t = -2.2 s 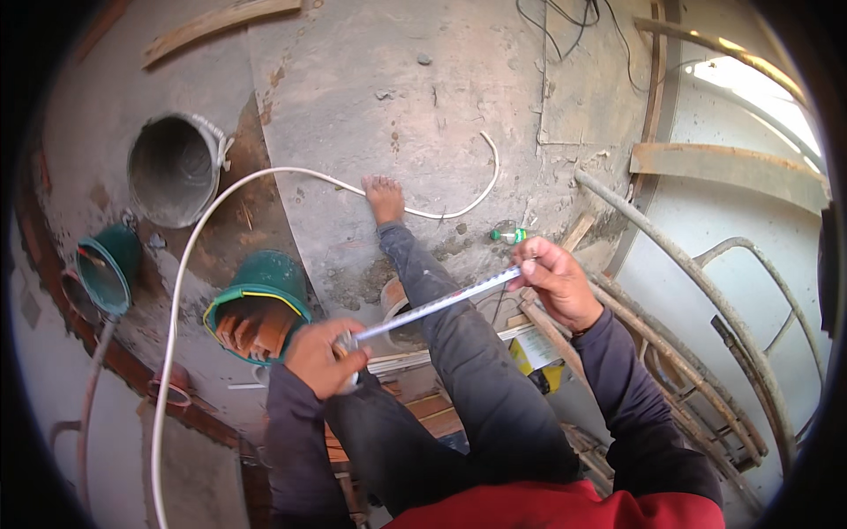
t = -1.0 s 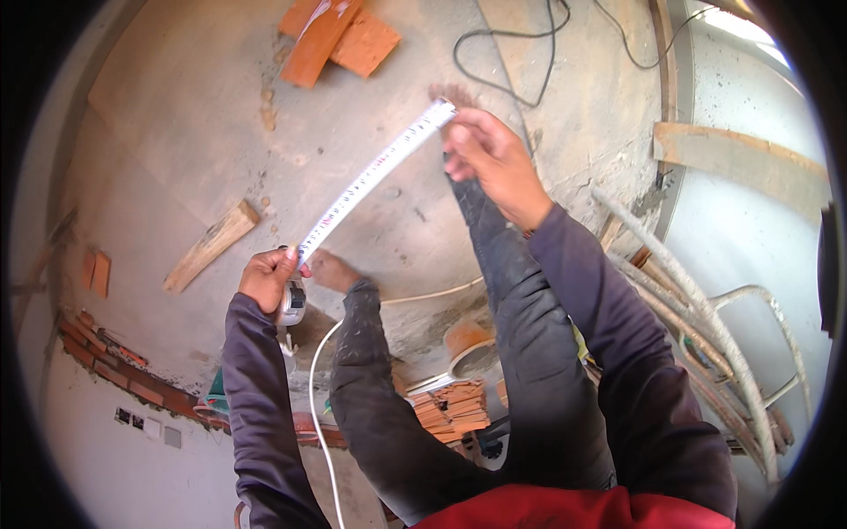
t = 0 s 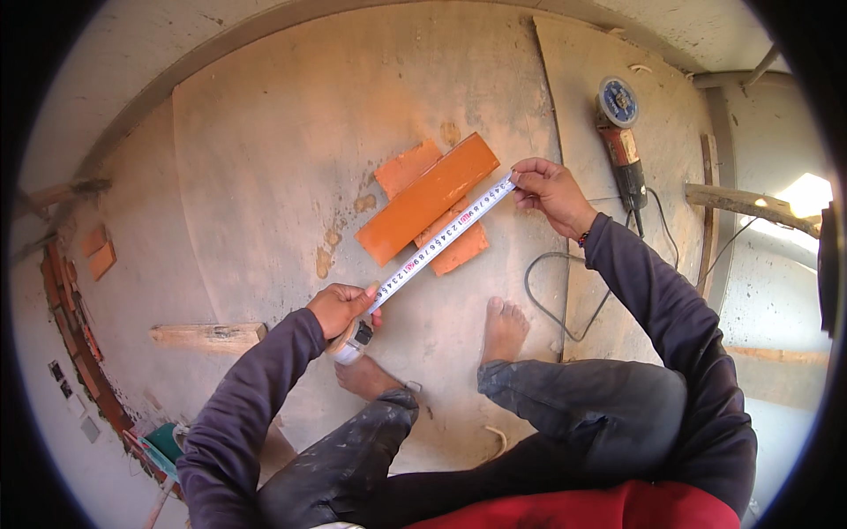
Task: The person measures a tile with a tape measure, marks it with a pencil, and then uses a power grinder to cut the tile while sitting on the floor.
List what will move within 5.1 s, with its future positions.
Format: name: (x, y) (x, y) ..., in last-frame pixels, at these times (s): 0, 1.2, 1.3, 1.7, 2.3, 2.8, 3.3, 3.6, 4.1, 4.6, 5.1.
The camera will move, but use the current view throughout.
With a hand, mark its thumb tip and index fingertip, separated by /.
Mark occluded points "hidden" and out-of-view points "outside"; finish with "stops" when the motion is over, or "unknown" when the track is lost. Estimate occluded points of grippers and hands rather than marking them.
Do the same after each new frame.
silver and orange tape measure: (352, 340) (359, 325) stops
left hand: (376, 289)/(378, 315) (387, 280)/(390, 304) stops
right hand: (517, 174)/(514, 171) (525, 169)/(516, 164) (526, 169)/(517, 164) (527, 169)/(518, 163) stops

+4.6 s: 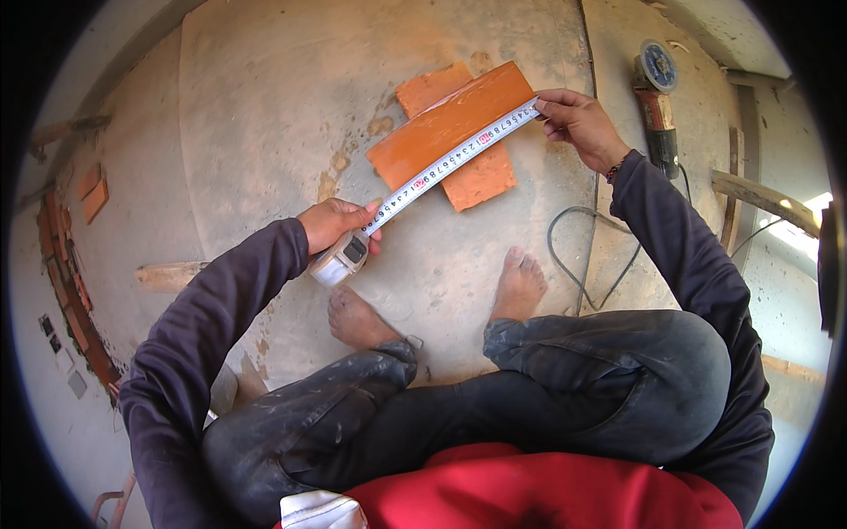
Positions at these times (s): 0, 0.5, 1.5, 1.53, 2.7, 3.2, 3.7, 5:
silver and orange tape measure: (340, 259) (340, 259) (341, 257) (341, 257) (339, 257) (338, 257) (341, 255) (322, 283)
left hand: (378, 206)/(376, 237) (376, 206)/(376, 236) (378, 204)/(378, 235) (378, 204)/(378, 235) (375, 202)/(374, 235) (375, 202)/(375, 234) (379, 204)/(378, 235) (370, 245)/(359, 274)
right hand: (540, 103)/(533, 100) (541, 104)/(534, 101) (543, 103)/(535, 99) (543, 104)/(535, 99) (540, 102)/(533, 99) (541, 102)/(533, 100) (553, 103)/(543, 98) (524, 334)/(518, 341)

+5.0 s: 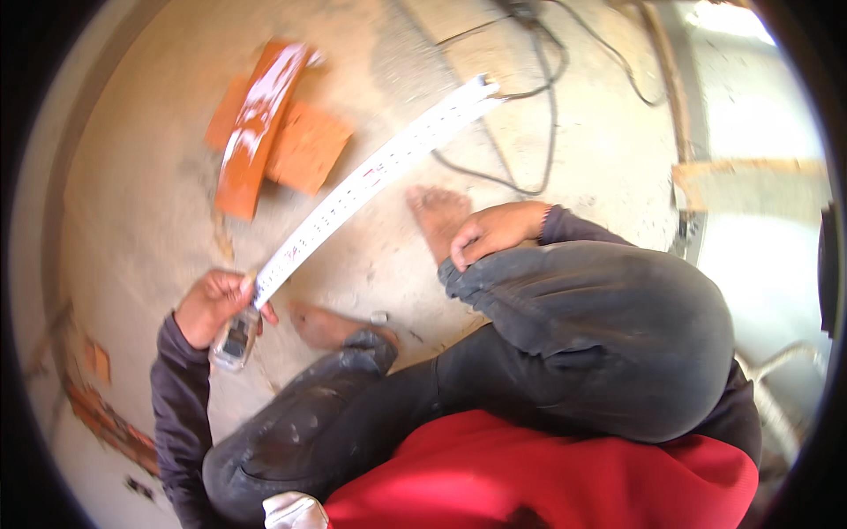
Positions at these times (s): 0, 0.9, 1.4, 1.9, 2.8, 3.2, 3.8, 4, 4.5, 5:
silver and orange tape measure: (237, 339) (193, 353) (176, 367) (180, 378) (241, 419) (234, 443) (335, 528) (278, 525) (131, 514) (138, 478)
left hand: (252, 285)/(266, 309) (191, 297)/(207, 322) (173, 306)/(187, 317) (174, 325)/(192, 347) (186, 367)/(225, 376) (175, 415)/(214, 419) (278, 501)/(299, 497) (245, 497)/(250, 494) (151, 502)/(135, 493) (157, 466)/(145, 461)
right hand: (465, 266)/(467, 272) (461, 243)/(447, 241) (473, 249)/(462, 251) (461, 178)/(442, 178) (351, 199)/(333, 218) (314, 227)/(321, 229) (170, 348)/(201, 335) (111, 387)/(121, 376) (86, 391)/(88, 380) (114, 392)/(110, 384)

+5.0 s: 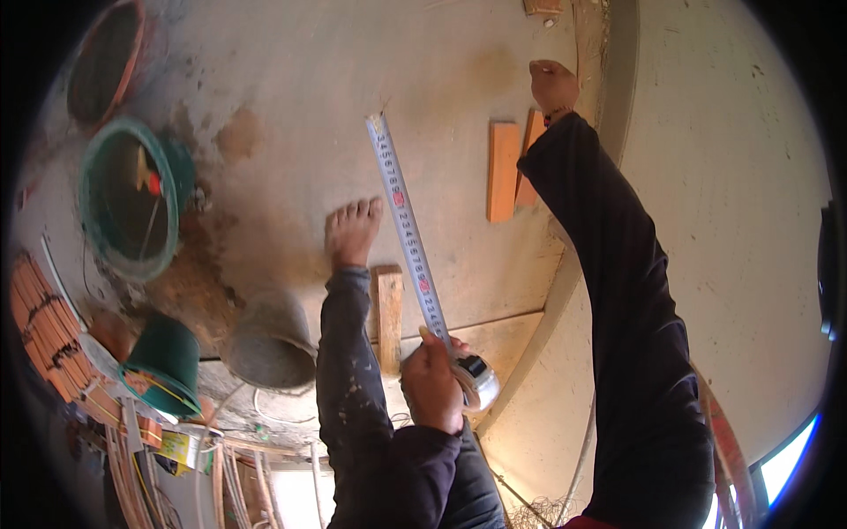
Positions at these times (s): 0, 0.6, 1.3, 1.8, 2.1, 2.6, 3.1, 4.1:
silver and orange tape measure: (474, 382) (506, 359) (456, 397) (417, 480) (371, 473) (381, 429) (419, 394) (428, 394)
thin grey nail-like marking pencil: hidden hidden (464, 331) (463, 448) (400, 480) (408, 452) (440, 423) (461, 402)
left hand: (431, 334)/(454, 344) (457, 301)/(484, 323) (427, 344)/(449, 360) (420, 456)/(422, 456) (396, 453)/(378, 454) (405, 419)/(389, 419) (436, 387)/(424, 388) (449, 385)/(435, 386)
right hand: (533, 64)/(538, 66) (546, 40)/(553, 47) (461, 344)/(462, 335) (459, 456)/(459, 456) (400, 484)/(400, 482) (402, 455)/(404, 455) (432, 425)/(433, 425) (451, 404)/(454, 402)

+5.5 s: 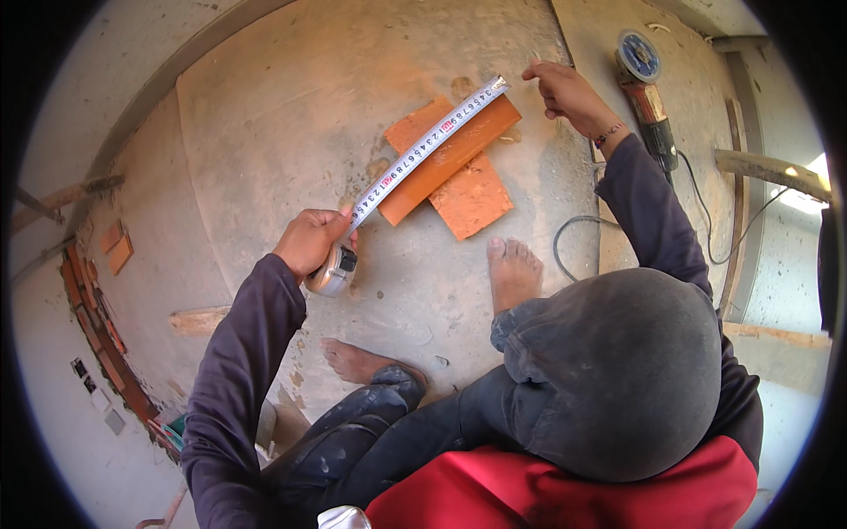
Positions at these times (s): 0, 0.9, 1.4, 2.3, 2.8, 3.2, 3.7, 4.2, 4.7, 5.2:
silver and orange tape measure: (333, 270) (327, 265) (325, 264) (323, 264) (320, 263) (317, 262) (305, 266) (298, 254) (291, 241) (291, 241)
thin grey nail-like marking pencil: hidden (441, 174) (441, 160) (432, 158) (425, 157) (419, 159) (420, 159) (408, 158) (398, 156) (409, 166)
right hand: (531, 64)/(523, 83) (474, 166)/(474, 160) (467, 152)/(469, 146) (457, 151)/(459, 145) (456, 149)/(454, 144) (455, 150)/(449, 144) (455, 148)/(452, 141) (458, 148)/(449, 143) (458, 151)/(452, 146) (470, 161)/(466, 158)

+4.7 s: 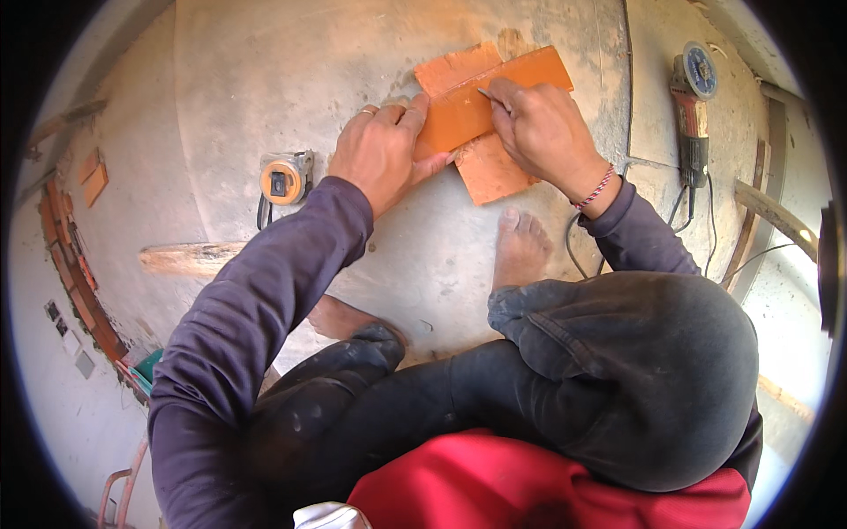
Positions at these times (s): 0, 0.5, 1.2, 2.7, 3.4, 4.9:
long glossy orange tile: (484, 103) (486, 105) (490, 104) (499, 68) stops
thin grey nail-like marking pencil: (488, 95) (502, 112) (515, 109) (589, 158) (584, 173) (584, 173)
red and black angle grinder: (692, 115) (692, 115) (692, 115) (692, 115) (688, 109) (744, 213)
left hand: (442, 155)/(421, 97) (440, 152)/(419, 98) (438, 155)/(419, 100) (452, 112)/(433, 57) (664, 340)/(671, 299) (699, 305)/(705, 265)
right hand: (504, 107)/(497, 101) (515, 121)/(510, 117) (512, 114)/(511, 109) (581, 165)/(586, 161) (674, 117)/(696, 115) (790, 221)/(738, 159)

